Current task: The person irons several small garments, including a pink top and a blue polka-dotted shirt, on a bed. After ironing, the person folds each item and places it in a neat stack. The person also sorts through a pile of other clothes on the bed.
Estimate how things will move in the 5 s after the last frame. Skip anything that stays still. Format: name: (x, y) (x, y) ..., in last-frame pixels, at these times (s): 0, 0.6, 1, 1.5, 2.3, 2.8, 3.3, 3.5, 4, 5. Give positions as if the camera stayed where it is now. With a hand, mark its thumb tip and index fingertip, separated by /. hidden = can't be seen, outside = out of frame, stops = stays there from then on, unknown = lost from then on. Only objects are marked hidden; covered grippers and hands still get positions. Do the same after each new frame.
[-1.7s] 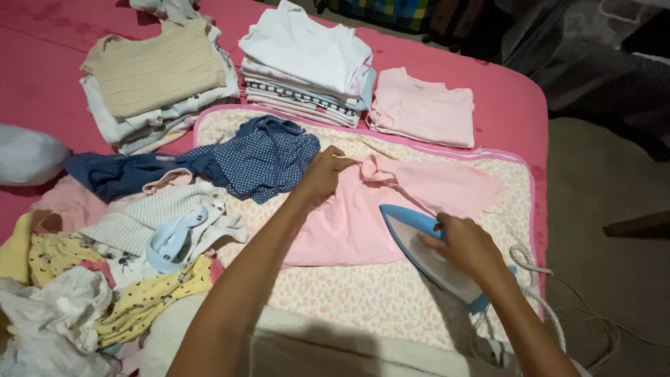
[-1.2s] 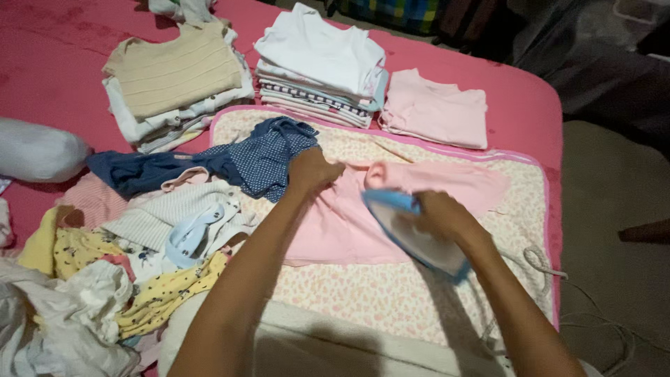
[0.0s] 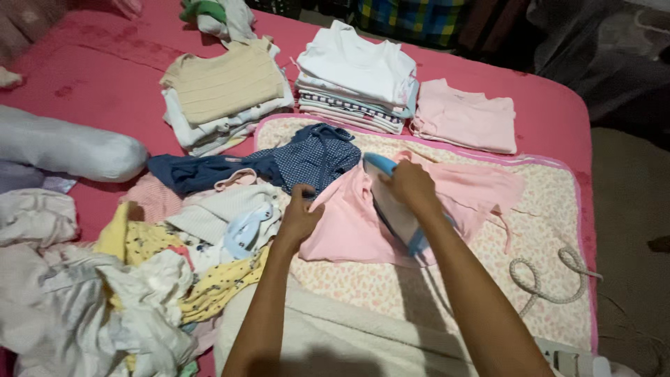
blue and white iron: (398, 204) (398, 220) (410, 260) (404, 246) (368, 276) (352, 267) (333, 270) (340, 284) (376, 277) (580, 224)
pink baby wrap top with ties: (398, 209) (399, 217) (396, 208) (393, 208) (403, 221) (401, 221) (393, 224) (394, 224) (389, 218) (394, 220)
left hand: (321, 207)/(314, 194) (313, 237)/(317, 228) (313, 243)/(307, 209) (311, 249)/(302, 206) (310, 241)/(307, 218) (295, 239)/(298, 220) (278, 230)/(282, 217) (277, 228)/(283, 217) (293, 221)/(294, 215) (368, 230)/(356, 197)
right hand: (379, 180)/(400, 178) (379, 190)/(401, 186) (392, 230)/(413, 232) (383, 215)/(404, 224) (347, 244)/(370, 241) (335, 243)/(355, 238) (318, 249)/(338, 242) (329, 268)/(352, 260) (354, 247)/(377, 239) (599, 214)/(591, 208)

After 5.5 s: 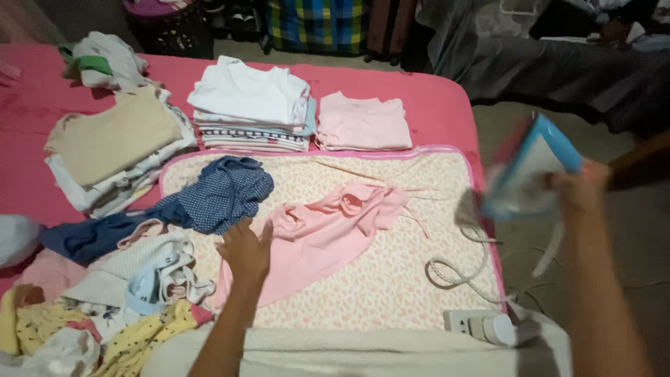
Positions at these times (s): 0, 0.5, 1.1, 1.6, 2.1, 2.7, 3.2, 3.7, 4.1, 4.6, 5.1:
blue and white iron: (532, 173) (457, 152) (455, 160) stops
pink baby wrap top with ties: (314, 239) (316, 235) (328, 241) (315, 268) (315, 290) (325, 282) (320, 298) (302, 248) (324, 276) (314, 259) (320, 265)
left hand: (273, 229)/(253, 223) (267, 223)/(264, 224) (312, 275)/(315, 255) (299, 241)/(283, 229) (264, 247)/(259, 233) (292, 281)/(286, 264) (287, 303)/(311, 272) (241, 237)/(259, 240) (292, 239)/(308, 213) (301, 245)/(301, 234) (265, 252)/(291, 231)
right hand: (553, 183)/(555, 176) (455, 161)/(461, 150) (334, 226)/(329, 225) (326, 247)/(322, 243) (341, 246)/(325, 213) (337, 286)/(333, 258) (340, 269)/(327, 248) (363, 205)/(365, 184) (320, 247)/(341, 232) (335, 232)/(323, 233) (365, 225)/(369, 210)

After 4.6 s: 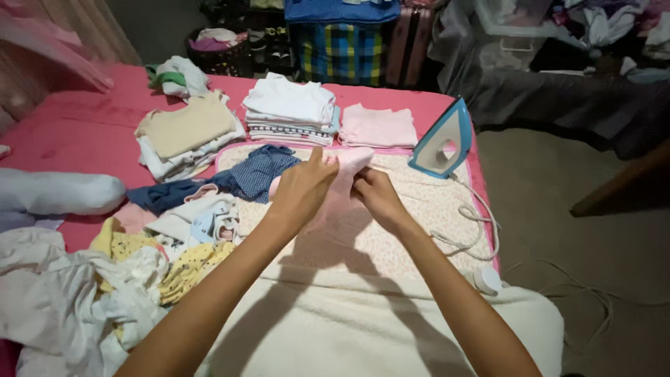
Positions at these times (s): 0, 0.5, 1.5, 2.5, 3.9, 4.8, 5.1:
pink baby wrap top with ties: (337, 188) (341, 192) (351, 203) (361, 222) (350, 216) (334, 212) (345, 208)
left hand: (330, 171)/(330, 165) (304, 176)/(323, 162) (341, 168)/(342, 158) (358, 175)/(349, 192) (358, 183)/(338, 188) (350, 178)/(323, 180) (360, 191)/(354, 161)
right hand: (353, 174)/(344, 175) (375, 165)/(379, 156) (370, 175)/(376, 154) (374, 183)/(383, 144) (393, 184)/(404, 175) (374, 195)/(379, 182) (375, 168)/(368, 156)

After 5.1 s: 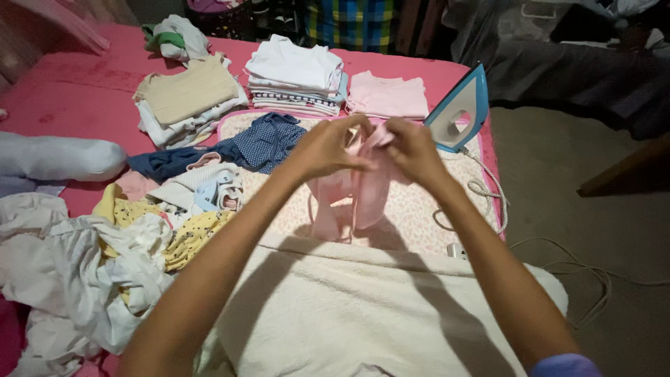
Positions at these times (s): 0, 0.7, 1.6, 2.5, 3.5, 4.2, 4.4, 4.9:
pink baby wrap top with ties: (354, 186) (365, 188) (359, 184) (369, 178) (360, 187) (360, 197) (362, 193) (362, 189)
left hand: (371, 169)/(365, 137) (342, 131)/(337, 128) (365, 190)/(362, 185) (383, 203)/(381, 194) (351, 189)/(359, 171) (317, 156)/(311, 165) (315, 152)/(318, 160) (317, 167)/(297, 170)
right hand: (386, 145)/(379, 133) (393, 143)/(397, 128) (393, 187)/(397, 179) (420, 144)/(421, 140) (366, 202)/(366, 194) (387, 156)/(390, 166) (388, 150)/(392, 151) (387, 158)/(406, 154)

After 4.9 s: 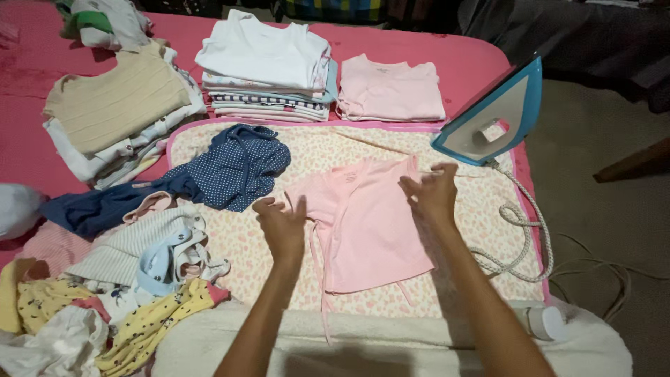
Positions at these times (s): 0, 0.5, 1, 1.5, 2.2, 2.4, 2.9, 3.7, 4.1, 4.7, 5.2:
pink baby wrap top with ties: (366, 223) (367, 209) (356, 177) (363, 205) (357, 187) (376, 90) (395, 86) stops
blue polka-dot shirt: (237, 165) (237, 165) (237, 165) (237, 165) (237, 165) (237, 165) (237, 165) (245, 207) (210, 245) (123, 264) (123, 264)
navy wrap top with dotted trim: (99, 207) (99, 207) (99, 207) (99, 207) (99, 207) (99, 207) (99, 207) (99, 207) (155, 175) (221, 158) (318, 204)
left hand: (308, 201)/(282, 205) (334, 194)/(313, 184) (328, 190)/(320, 185) (356, 218)/(351, 187) (333, 181)/(318, 172) (339, 101)/(313, 79) (326, 113)/(325, 104) (226, 186)/(222, 167) (171, 130)/(179, 111) (247, 123)/(253, 101) (324, 177)/(309, 148)
right hand: (398, 185)/(421, 178) (392, 190)/(419, 172) (402, 201)/(406, 184) (381, 214)/(392, 184) (399, 180)/(413, 175) (425, 96)/(450, 70) (375, 113)/(381, 91) (248, 251)/(249, 244) (197, 301)/(195, 284) (259, 193)/(287, 152) (414, 167)/(403, 152)

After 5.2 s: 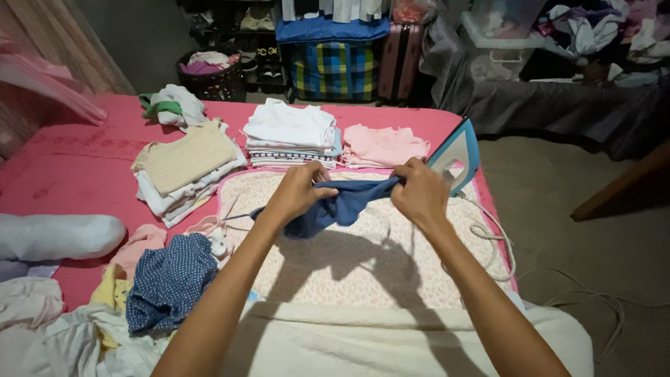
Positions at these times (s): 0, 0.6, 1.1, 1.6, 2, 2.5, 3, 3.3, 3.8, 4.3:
blue and white iron: (455, 160) (455, 160) (455, 160) (455, 160) (455, 160) (455, 160) (455, 160) (449, 155) (436, 214) (430, 217)
navy wrap top with dotted trim: (333, 204) (345, 235) (369, 235) (337, 225) (338, 224) (335, 220) (345, 211) (338, 224) (328, 227) (330, 233)
left hand: (335, 195)/(325, 175) (320, 213)/(317, 176) (277, 222)/(276, 216) (330, 191)/(332, 181) (376, 209)/(373, 206) (397, 206)/(409, 206) (398, 185)/(406, 179) (373, 203)/(362, 191) (370, 187)/(364, 187) (367, 186)/(362, 189)
right hand: (397, 186)/(390, 177) (400, 197)/(420, 192) (461, 210)/(456, 207) (407, 216)/(414, 202) (410, 220)/(429, 211) (425, 228)/(437, 228) (451, 180)/(476, 171) (453, 159)/(461, 160) (420, 204)/(436, 198) (409, 211)/(425, 203)

